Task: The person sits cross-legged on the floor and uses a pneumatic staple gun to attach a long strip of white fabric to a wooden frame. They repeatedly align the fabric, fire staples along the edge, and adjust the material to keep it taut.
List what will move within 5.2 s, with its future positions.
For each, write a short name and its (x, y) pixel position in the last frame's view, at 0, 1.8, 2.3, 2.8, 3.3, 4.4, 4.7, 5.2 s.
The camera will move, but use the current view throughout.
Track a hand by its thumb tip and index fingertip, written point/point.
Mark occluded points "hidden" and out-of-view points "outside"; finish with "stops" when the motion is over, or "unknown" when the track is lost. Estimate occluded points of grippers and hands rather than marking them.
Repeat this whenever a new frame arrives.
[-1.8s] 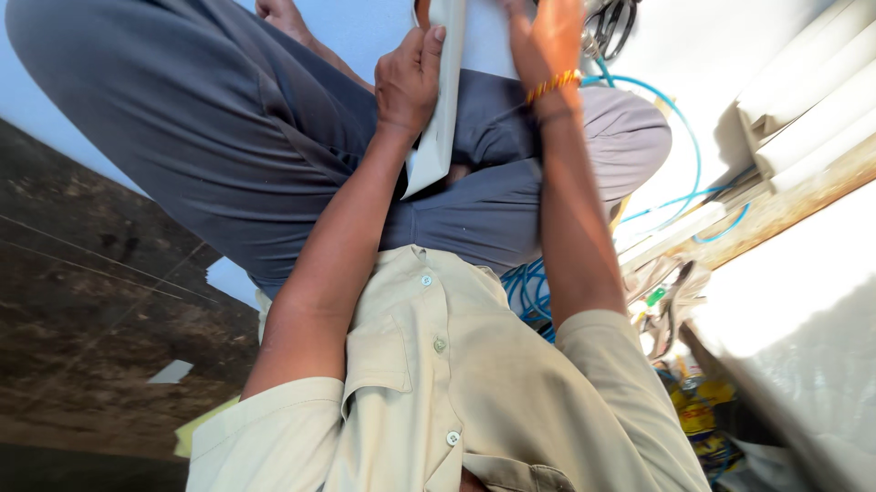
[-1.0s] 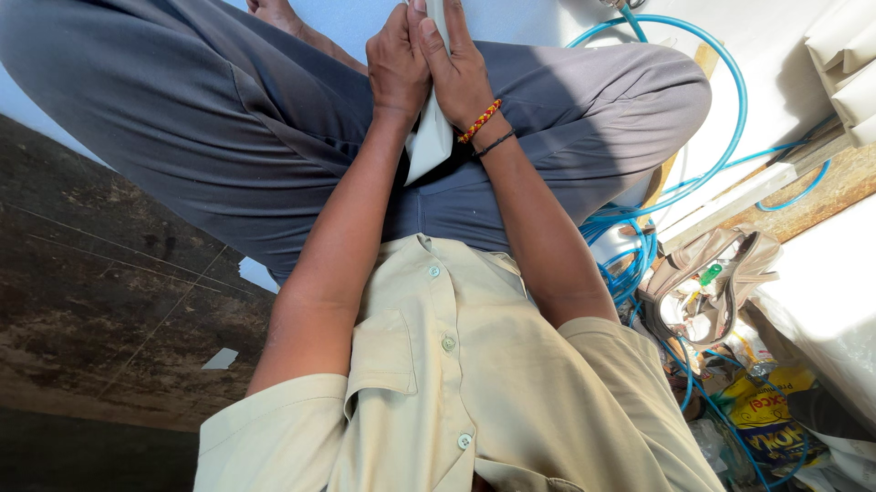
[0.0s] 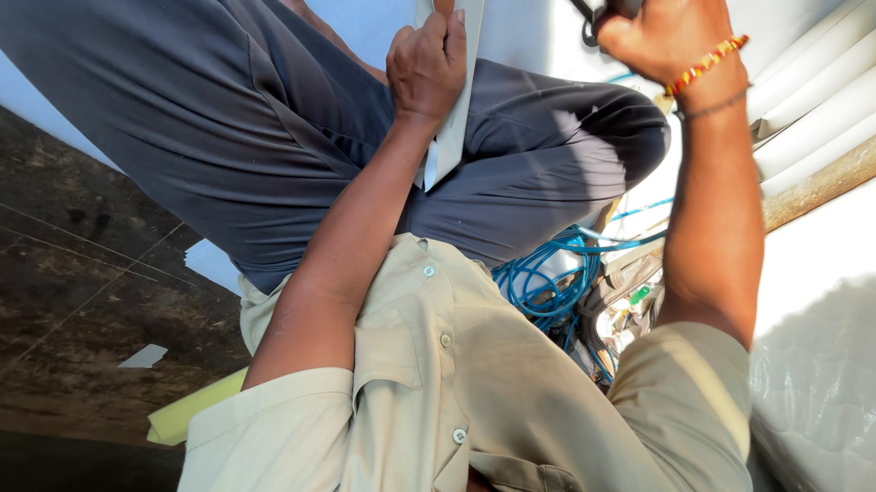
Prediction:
wooden strip wrapped in white fabric: (456, 75) (420, 61) (417, 45) outside outside (542, 5) (472, 26) (575, 7)
pneumatic staple gun: (595, 16) outside outside stops
left hand: (461, 16)/(448, 46) outside/(427, 37) (351, 46)/(416, 49) (341, 40)/(408, 47) (338, 15)/(401, 4) outside unknown
right hand: (624, 25)/(622, 12) (532, 9)/outside (447, 109)/(400, 76) unknown

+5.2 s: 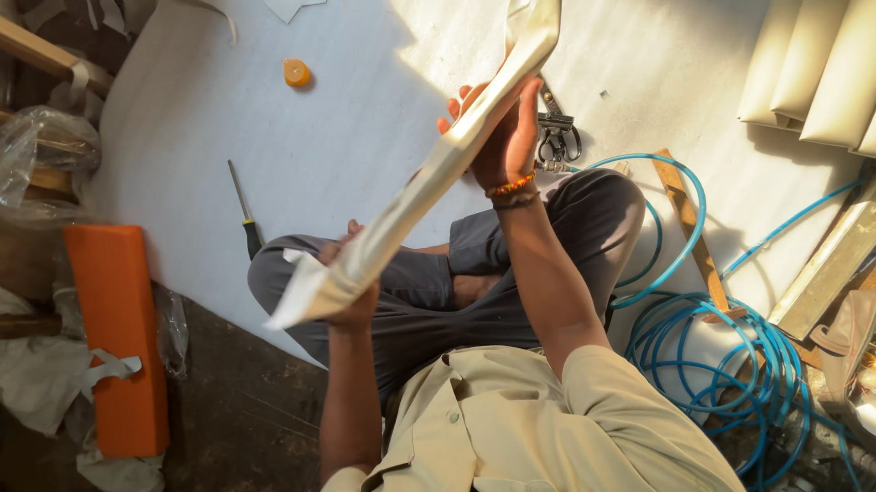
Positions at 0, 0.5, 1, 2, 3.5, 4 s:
wooden strip wrapped in white fabric: (438, 171) (451, 192) (407, 161) (393, 224) (398, 195) (353, 162)
left hand: (309, 277)/(333, 259) (398, 185)/(409, 182) (339, 69)/(360, 80) (316, 182)/(351, 195) (387, 128)/(397, 124) (306, 70)/(324, 86)
right hand: (541, 86)/(489, 76) (472, 80)/(418, 100) (403, 81)/(380, 102) (418, 265)/(395, 208) (436, 67)/(376, 68) (373, 102)/(351, 83)

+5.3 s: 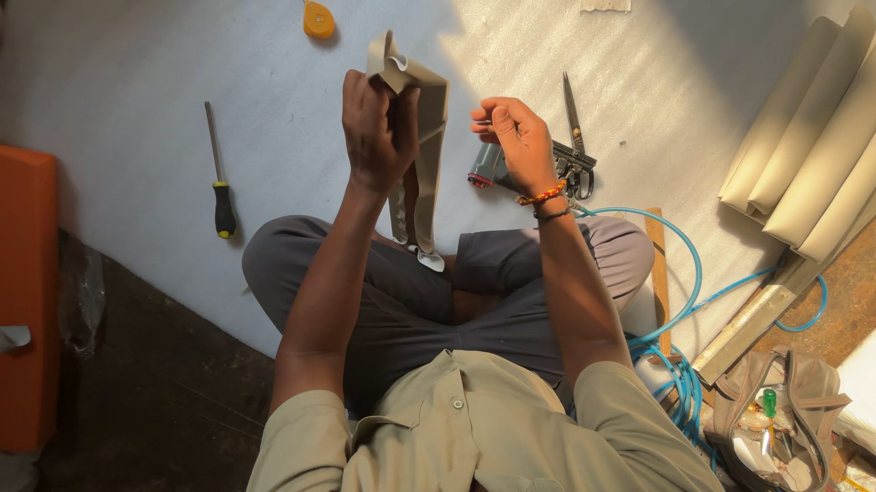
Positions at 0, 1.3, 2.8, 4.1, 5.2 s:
wooden strip wrapped in white fabric: (422, 157) (422, 155) (389, 114) stops
pneumatic staple gun: (506, 164) (475, 145) (550, 104) (607, 141) (491, 67)
left hand: (416, 86)/(405, 90) (400, 68)/(382, 83) (450, 112)/(449, 104) (545, 241)/(556, 208) (512, 189)/(498, 189)
right hand: (496, 119)/(486, 116) (460, 195)/(480, 144) (561, 139)/(565, 101) (628, 141)/(609, 125) unknown

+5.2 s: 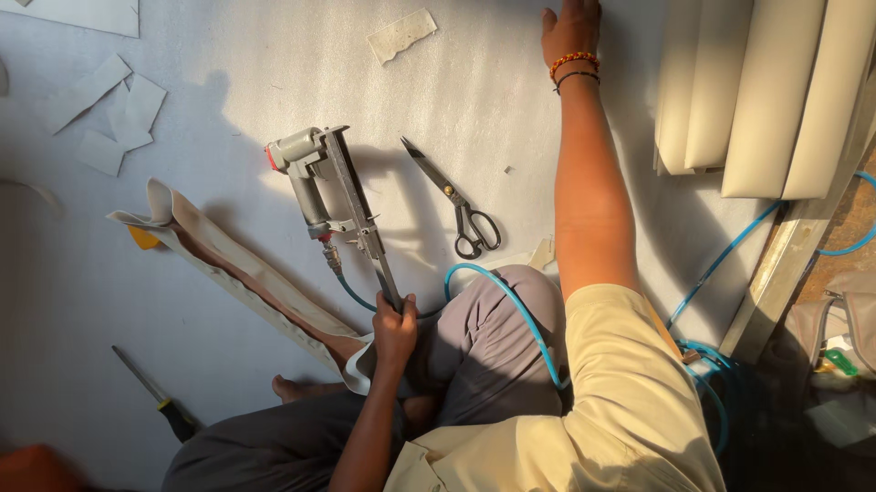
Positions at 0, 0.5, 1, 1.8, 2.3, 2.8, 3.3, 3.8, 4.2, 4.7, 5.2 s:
pneumatic staple gun: (328, 184) (340, 187) (338, 185) (311, 225) (286, 320) (273, 317) (271, 315) (269, 309) (272, 303) (275, 300) (269, 309)
strip of metal staples: hidden hidden hidden (433, 237) (322, 276) (274, 269) (290, 285) (299, 265) (283, 238) (294, 226) (286, 240)
left hand: (411, 297)/(399, 301) (411, 268)/(399, 276) (409, 272)/(397, 277) (399, 319)/(395, 328) (390, 394)/(393, 395) (380, 396)/(385, 396) (379, 398)/(385, 397) (379, 397)/(385, 400) (380, 395)/(383, 400) (382, 395)/(385, 399) (371, 392)/(376, 397)

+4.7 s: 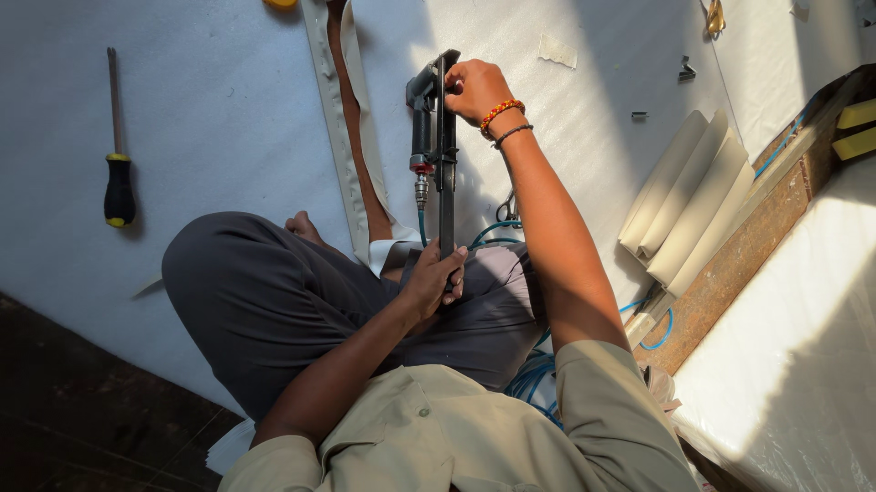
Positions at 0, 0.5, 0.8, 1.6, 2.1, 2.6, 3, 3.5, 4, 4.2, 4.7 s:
strip of metal staples: (449, 86) (447, 89) (453, 96) (450, 101) (444, 100) (456, 104) (464, 96) (448, 95) (443, 98) hidden hidden
right hand: (448, 98)/(449, 85) (441, 104)/(445, 92) (445, 111)/(446, 99) (445, 115)/(445, 101) (440, 127)/(442, 105) (444, 118)/(449, 107) (451, 103)/(451, 94) (451, 94)/(449, 87) (442, 118)/(444, 97) (443, 116)/(446, 95) (444, 109)/(449, 99)

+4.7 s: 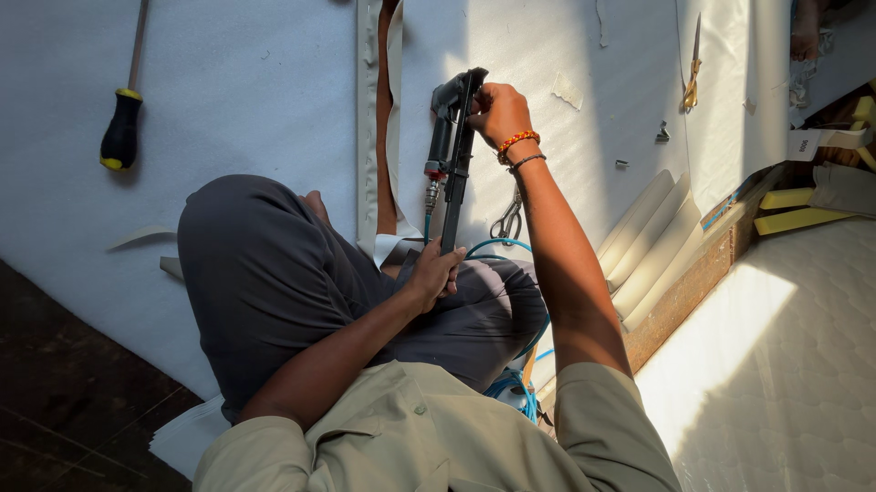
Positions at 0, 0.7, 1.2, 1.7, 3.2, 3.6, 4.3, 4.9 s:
wooden strip wrapped in white fabric: (382, 120) (382, 120) (382, 120) (382, 120) (382, 120) (382, 120) (377, 110) (436, 205)
pneumatic staple gun: (452, 133) (453, 131) (451, 132) (455, 126) (524, 186) (496, 132) (479, 141) (522, 189)
left hand: (463, 248)/(456, 256) (461, 248)/(456, 255) (462, 248)/(453, 256) (477, 230)/(468, 239) (375, 188)/(408, 185) (369, 83)/(376, 93) (391, 125)/(370, 90) (441, 195)/(424, 162)
right hand: (469, 121)/(476, 112) (494, 127)/(483, 120) (471, 135)/(464, 125) (472, 141)/(460, 151) (538, 197)/(512, 191) (488, 147)/(501, 124) (448, 168)/(462, 149) (417, 254)/(444, 199)

